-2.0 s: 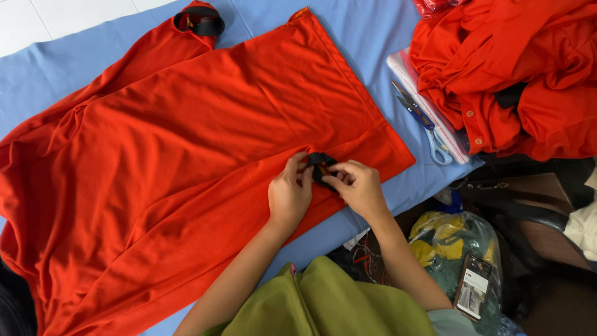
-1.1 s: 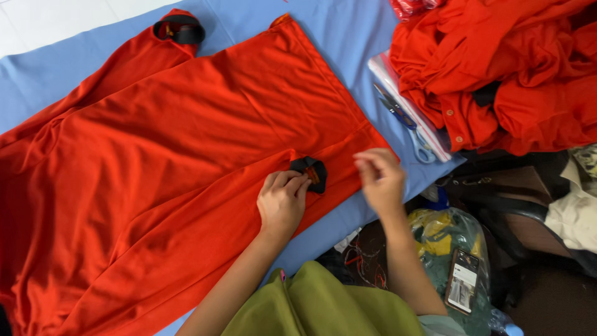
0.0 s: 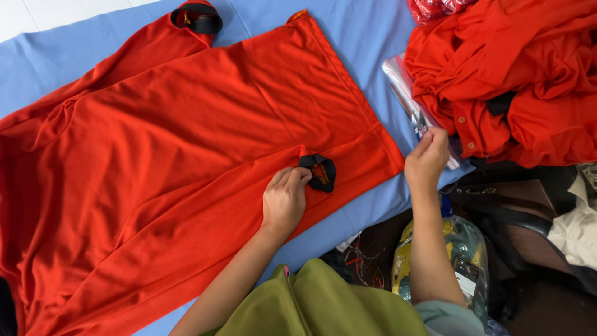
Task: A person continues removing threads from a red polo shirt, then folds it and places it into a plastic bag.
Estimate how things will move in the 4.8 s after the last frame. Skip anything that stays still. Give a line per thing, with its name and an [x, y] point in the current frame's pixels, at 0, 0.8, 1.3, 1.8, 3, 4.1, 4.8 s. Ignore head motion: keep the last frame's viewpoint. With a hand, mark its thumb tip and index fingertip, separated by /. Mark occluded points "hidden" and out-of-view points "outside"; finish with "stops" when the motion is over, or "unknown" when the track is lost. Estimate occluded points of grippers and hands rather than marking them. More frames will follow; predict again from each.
red long-sleeved polo shirt with black collar and cuffs: [182, 173] [183, 174] [186, 176] [186, 176] [195, 177] [214, 167] [188, 166]
dark blue thread snips: [420, 124] [329, 175] [369, 181] [322, 174] [304, 184] [378, 69] [382, 74]
left hand: [309, 179]/[309, 181] [311, 182]/[310, 186] [116, 316]/outside unknown
right hand: [432, 138]/[428, 135] [330, 184]/[340, 187] [352, 173]/[347, 178] [311, 174]/[321, 173] [297, 180]/[296, 161] [375, 80]/[381, 63] [305, 27]/[303, 29]

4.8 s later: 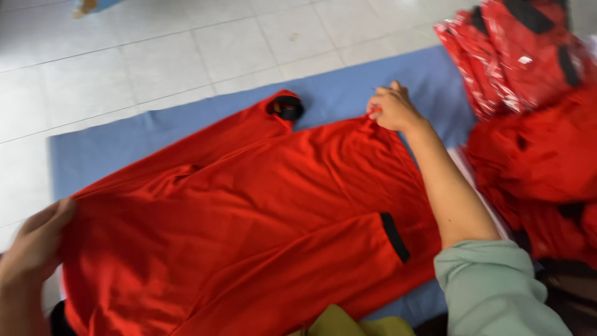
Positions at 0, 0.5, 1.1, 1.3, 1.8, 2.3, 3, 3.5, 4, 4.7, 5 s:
red long-sleeved polo shirt with black collar and cuffs: [257, 233] [270, 273] [272, 270] [264, 283] [265, 310] [267, 300] [263, 305] [263, 305] [256, 320] outside outside
dark blue thread snips: [441, 160] [444, 164] [444, 164] [444, 164] [444, 164] [444, 164] [444, 164] hidden hidden outside outside
left hand: [74, 206]/[90, 208] [109, 311]/[109, 299] outside outside [70, 333]/[76, 327] [112, 335]/[100, 328] outside outside outside outside outside
right hand: [373, 117]/[371, 118] [444, 220]/[428, 219] [242, 145]/[245, 120] [248, 149]/[243, 142] outside outside [465, 196]/[466, 188] unknown

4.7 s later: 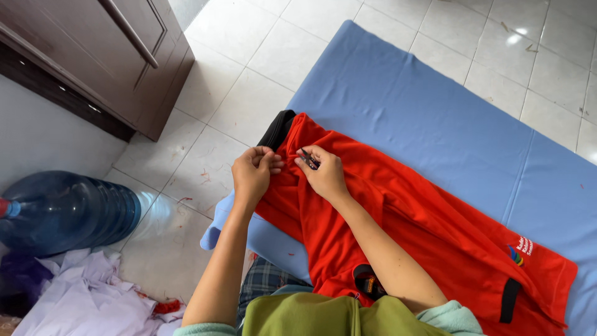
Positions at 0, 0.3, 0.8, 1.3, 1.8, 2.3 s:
red long-sleeved polo shirt with black collar and cuffs: [396, 229] [397, 228] [397, 228] [397, 228] [423, 233] [427, 234]
dark blue thread snips: [309, 160] [316, 158] [319, 160] [515, 244] outside hidden
left hand: [273, 159]/[277, 160] [263, 159]/[269, 160] [81, 269]/[94, 272] [137, 240]/[139, 235] [302, 136]/[292, 136] [289, 107]/[282, 100]
right hand: [296, 167]/[296, 160] [298, 163]/[297, 157] [308, 160]/[303, 153] [498, 241]/[507, 231] [590, 327]/outside [584, 321]/[568, 313]

